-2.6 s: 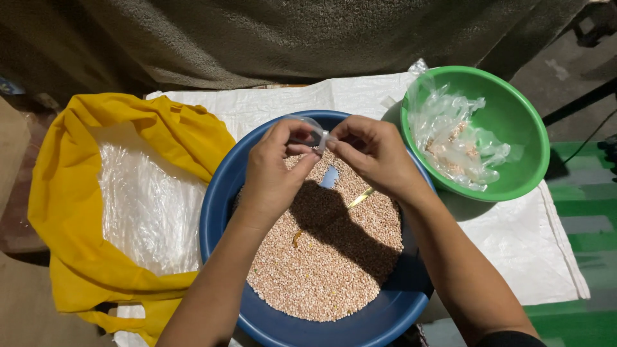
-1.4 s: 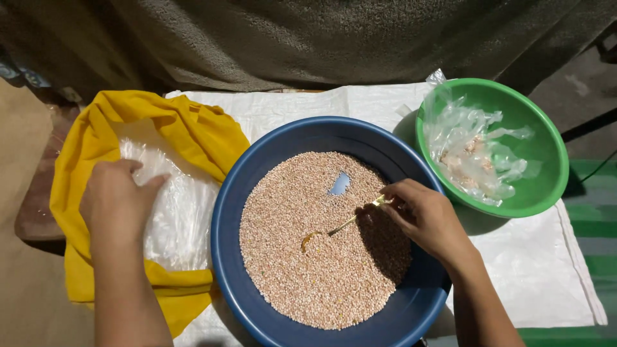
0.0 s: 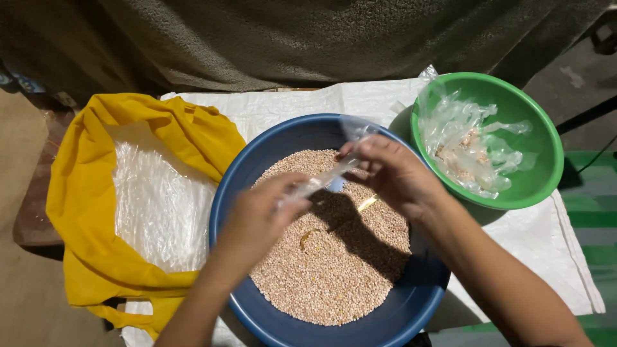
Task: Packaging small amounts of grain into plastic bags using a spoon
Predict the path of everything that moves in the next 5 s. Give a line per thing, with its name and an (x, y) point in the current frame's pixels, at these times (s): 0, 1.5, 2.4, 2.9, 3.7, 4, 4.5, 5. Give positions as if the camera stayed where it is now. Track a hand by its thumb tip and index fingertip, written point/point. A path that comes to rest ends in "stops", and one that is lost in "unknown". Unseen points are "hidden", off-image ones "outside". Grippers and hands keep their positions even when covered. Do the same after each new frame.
gold long-handled spoon: (342, 222) (322, 218) (391, 125) (384, 114) (382, 107) (379, 106) (377, 107) (411, 91)
long narrow clear plastic bag: (323, 179) (281, 217) (289, 242) (285, 231) (285, 227) (286, 228) (285, 233) (285, 223)
left hand: (304, 203)/(309, 191) (304, 160)/(286, 127) (314, 176)/(319, 170) (316, 184)/(310, 160) (315, 180)/(312, 165) (317, 181)/(313, 168) (315, 178)/(313, 162) (311, 172)/(313, 152)
right hand: (360, 141)/(357, 150) (343, 165)/(338, 175) (440, 71)/(435, 75) (434, 64)/(427, 68) (435, 55)/(427, 60) (430, 52)/(423, 59) (426, 46)/(420, 57) (515, 66)/(473, 66)

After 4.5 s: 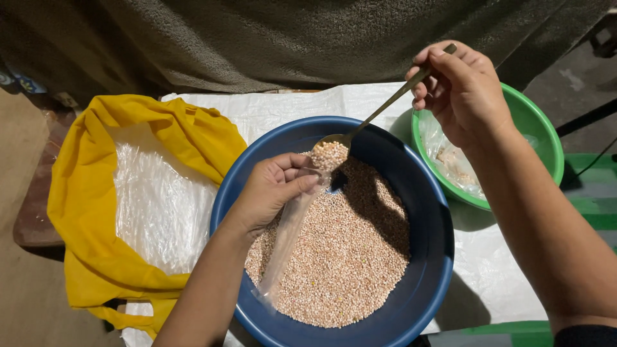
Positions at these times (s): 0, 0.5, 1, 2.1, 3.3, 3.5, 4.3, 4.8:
gold long-handled spoon: (380, 111) (416, 98) (363, 145) (306, 146) stops
long narrow clear plastic bag: (286, 236) (286, 226) (281, 208) (275, 230) (325, 150) (349, 128) (382, 101) (320, 103)
left hand: (317, 182)/(315, 165) (313, 175)/(315, 155) (294, 155)/(284, 132) (296, 159)/(277, 120) (337, 212)/(340, 177) (337, 201)/(352, 208) (328, 185)/(347, 184) (332, 182)/(340, 195)
right hand: (429, 50)/(423, 61) (524, 75)/(480, 74) (379, 100)/(378, 100) (296, 166)/(292, 136) (362, 96)/(361, 94) (399, 39)/(398, 42) outside/(492, 12) (306, 194)/(298, 156)

